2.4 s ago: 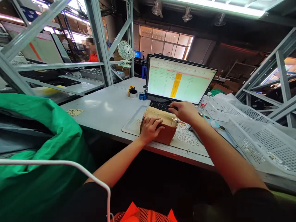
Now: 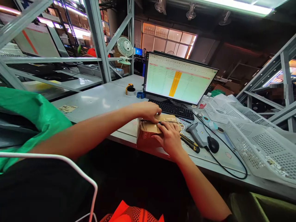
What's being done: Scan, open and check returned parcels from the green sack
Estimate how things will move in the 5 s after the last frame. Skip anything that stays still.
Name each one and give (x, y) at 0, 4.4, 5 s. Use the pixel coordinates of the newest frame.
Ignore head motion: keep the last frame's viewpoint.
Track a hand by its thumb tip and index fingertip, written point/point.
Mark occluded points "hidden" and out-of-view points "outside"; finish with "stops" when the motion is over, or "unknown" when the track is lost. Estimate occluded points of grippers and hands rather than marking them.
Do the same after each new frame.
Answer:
pink and white beauty box: hidden (153, 115) (164, 129)
left hand: (158, 123)/(157, 118) (151, 126)/(148, 118) (147, 127)/(155, 126)
right hand: (153, 133)/(157, 126) (240, 175)/(213, 172) (192, 133)/(196, 132)

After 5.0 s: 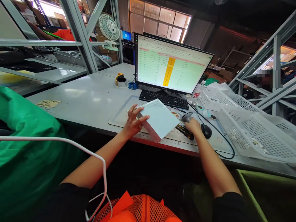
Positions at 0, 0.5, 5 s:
pink and white beauty box: (158, 120) (164, 129) hidden
grey barcode scanner: (188, 118) (177, 102) (188, 123)
left hand: (141, 119)/(149, 118) (146, 121)/(156, 119) unknown
right hand: (187, 123)/(190, 121) (176, 112)/(187, 113) (203, 130)/(203, 125)

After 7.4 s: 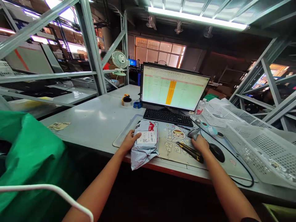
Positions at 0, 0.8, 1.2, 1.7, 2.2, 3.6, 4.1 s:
yellow and black utility knife: (190, 151) (190, 151) (192, 153) (196, 143) (148, 132) (196, 151) (196, 151)
grey barcode scanner: (194, 134) (197, 137) stops
grey plastic mailer bag: (145, 142) (146, 143) (139, 131) (162, 143) (157, 145) (155, 146) (149, 144)
left hand: (144, 133)/(138, 133) (144, 132)/(139, 133) (133, 127)/(128, 125) (149, 149)/(145, 135) (145, 151)/(136, 134) (153, 144)/(150, 151) (156, 150)/(152, 157)
right hand: (192, 138)/(196, 136) (181, 124)/(181, 121) (180, 139)/(179, 134) (192, 144)/(191, 137) (153, 132)/(148, 131) (152, 142)/(149, 133) (153, 132)/(152, 131)

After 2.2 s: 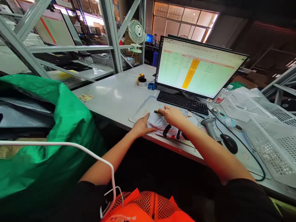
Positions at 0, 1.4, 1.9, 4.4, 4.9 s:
yellow and black utility knife: (160, 113) (205, 137) stops
grey plastic mailer bag: (167, 126) (166, 126) (160, 123) (195, 174) hidden
oval pink beauty case: hidden hidden hidden (179, 180) (181, 159)
left hand: (156, 129)/(149, 113) (165, 124)/(161, 129) (167, 129)/(162, 135) (162, 201)/(178, 162) unknown
right hand: (166, 113)/(160, 112) (163, 122)/(160, 114) (165, 113)/(163, 113) (201, 171)/(196, 172) unknown

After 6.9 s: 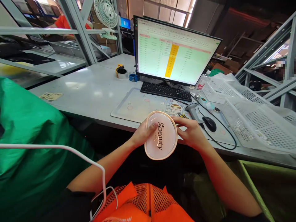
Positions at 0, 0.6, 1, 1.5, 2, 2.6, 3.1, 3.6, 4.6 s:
oval pink beauty case: (160, 136) (154, 146) (151, 107) (156, 104) (159, 110) (159, 113) (159, 113) (161, 110) hidden
left hand: (158, 122)/(160, 122) (148, 130)/(163, 118) (142, 91)/(148, 95) (149, 102)/(141, 101) (156, 113)/(152, 106) (156, 114)/(154, 109) (155, 114)/(152, 107) (158, 115)/(154, 105) unknown
right hand: (172, 127)/(165, 121) (170, 125)/(167, 129) (172, 117)/(167, 118) (167, 109)/(163, 109) (158, 116)/(155, 114) (161, 115)/(164, 111) (167, 112)/(166, 110) (161, 114)/(160, 106) (183, 110)/(183, 111)

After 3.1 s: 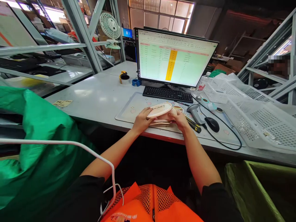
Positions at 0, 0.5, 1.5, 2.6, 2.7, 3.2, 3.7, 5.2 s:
oval pink beauty case: (160, 114) (162, 111) hidden (151, 107) (151, 107) hidden hidden hidden
beige adhesive bra: hidden hidden (178, 114) (153, 126) (154, 127) (158, 129) (155, 121) (151, 120)
right hand: (168, 113)/(167, 112) (162, 115)/(161, 108) (184, 111)/(184, 111) (176, 140)/(180, 134) (172, 145)/(176, 132) (166, 147)/(163, 143) (168, 149)/(166, 146) (167, 147)/(167, 137)

